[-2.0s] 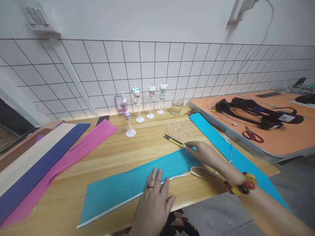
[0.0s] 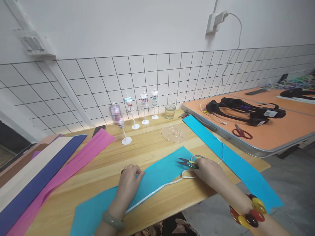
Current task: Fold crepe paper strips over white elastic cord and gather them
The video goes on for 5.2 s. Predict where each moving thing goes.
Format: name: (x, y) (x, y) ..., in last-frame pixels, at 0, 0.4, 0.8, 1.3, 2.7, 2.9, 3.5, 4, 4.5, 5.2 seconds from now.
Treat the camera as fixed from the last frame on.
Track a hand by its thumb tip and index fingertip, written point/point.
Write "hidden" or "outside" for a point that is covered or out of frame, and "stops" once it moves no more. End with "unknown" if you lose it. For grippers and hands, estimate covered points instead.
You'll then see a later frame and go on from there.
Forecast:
yellow and black thread snips: (188, 163) (190, 160) (189, 164) (196, 164) hidden (191, 138) (175, 129) (159, 140) (187, 164) (189, 165)
thin roll of white tape: (198, 162) (198, 162) (198, 162) (193, 156) hidden (188, 150) (172, 135) (165, 151) stops
wide teal crepe paper strip: (142, 187) (140, 190) (135, 190) (133, 193) (134, 186) (134, 186) (134, 184) (131, 189) (133, 191) (135, 188)
long white tape strip: (167, 184) (167, 184) (175, 182) (184, 176) (180, 167) (182, 164) (182, 168) (179, 167) (176, 167) (179, 170)
left hand: (142, 172)/(141, 176) (150, 173)/(153, 169) (175, 175)/(180, 177) (174, 173)/(179, 175) (183, 165)/(184, 172) (183, 167)/(183, 174) (184, 167)/(184, 175) (181, 162)/(180, 170) (179, 160)/(178, 166) (181, 167)/(180, 171)
right hand: (195, 167)/(198, 173) (194, 165)/(193, 167) (193, 166)/(197, 171) (196, 168)/(192, 164) unknown

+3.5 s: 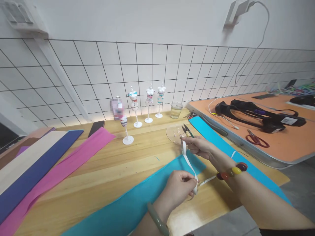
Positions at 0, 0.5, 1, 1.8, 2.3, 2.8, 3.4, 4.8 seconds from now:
yellow and black thread snips: (188, 132) (168, 143) (206, 176) (206, 177) (216, 177) (216, 193) (215, 217) (201, 206)
thin roll of white tape: (181, 138) (172, 156) stops
wide teal crepe paper strip: (139, 197) (136, 203) (138, 206) (141, 203) (155, 186) (182, 170) (142, 199) (136, 211)
long white tape strip: (195, 178) (192, 178) (188, 177) (192, 181) (190, 174) (191, 174) (190, 178) (191, 182)
left hand: (200, 179)/(199, 188) (195, 172)/(193, 181) (193, 170)/(191, 176) (198, 179)/(195, 183) (195, 176)/(191, 179) (198, 177)/(192, 179) (196, 178)/(189, 178) (196, 182)/(191, 183)
right hand: (182, 138)/(186, 142) (167, 147)/(172, 152) (195, 181)/(204, 188) (196, 184)/(205, 189) (204, 181)/(208, 185) unknown

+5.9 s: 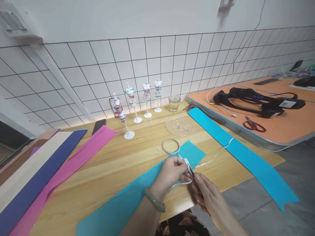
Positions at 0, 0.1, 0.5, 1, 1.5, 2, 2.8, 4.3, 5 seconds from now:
yellow and black thread snips: (194, 178) (194, 178) (194, 178) (193, 177) (195, 177) (194, 177) (198, 186) (203, 171) (215, 179)
left hand: (192, 165)/(186, 166) (193, 165)/(187, 166) (193, 164)/(187, 166) (193, 164)/(187, 167) (191, 163)/(189, 166) (188, 161)/(187, 166) (186, 159)/(183, 163) (184, 162)/(187, 161) (186, 160)/(182, 161)
right hand: (193, 175)/(194, 186) (193, 174)/(194, 185) (193, 173)/(194, 185) (193, 172)/(193, 183) (194, 172)/(193, 180) (193, 176)/(191, 181) (195, 178)/(199, 196) (193, 172)/(194, 168) (211, 170)/(202, 168)

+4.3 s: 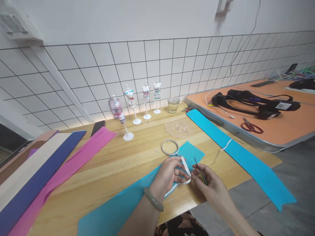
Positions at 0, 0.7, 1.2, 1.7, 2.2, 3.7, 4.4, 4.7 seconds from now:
yellow and black thread snips: (201, 172) (213, 181) (199, 188) (196, 185) (194, 183) (189, 173) (189, 173) (195, 180)
left hand: (183, 164)/(186, 162) (185, 161)/(181, 162) (183, 159)/(180, 162) (184, 160)/(181, 162) (183, 158)/(180, 161) (183, 160)/(181, 162) (183, 159)/(181, 162) (181, 157)/(179, 162)
right hand: (192, 173)/(193, 170) (210, 172)/(200, 169) (198, 183)/(198, 198) unknown

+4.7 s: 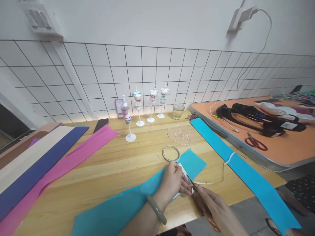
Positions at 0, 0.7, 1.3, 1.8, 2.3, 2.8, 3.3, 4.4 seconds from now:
yellow and black thread snips: (197, 191) (206, 178) (215, 177) (201, 195) (196, 193) (191, 185) (190, 184) (190, 183)
wide teal crepe paper strip: (138, 196) (144, 191) (149, 188) (141, 193) (139, 196) (138, 198) (138, 200) (139, 200)
right hand: (195, 185)/(199, 203) (197, 181)/(198, 177) (205, 177)/(205, 177) (204, 193)/(202, 212) (195, 189)/(198, 212) (189, 182)/(190, 198) (191, 182)/(191, 199) (188, 181)/(191, 193)

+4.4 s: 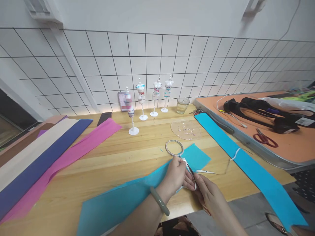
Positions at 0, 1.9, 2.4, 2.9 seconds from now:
wide teal crepe paper strip: (143, 191) (151, 189) (148, 189) (145, 189)

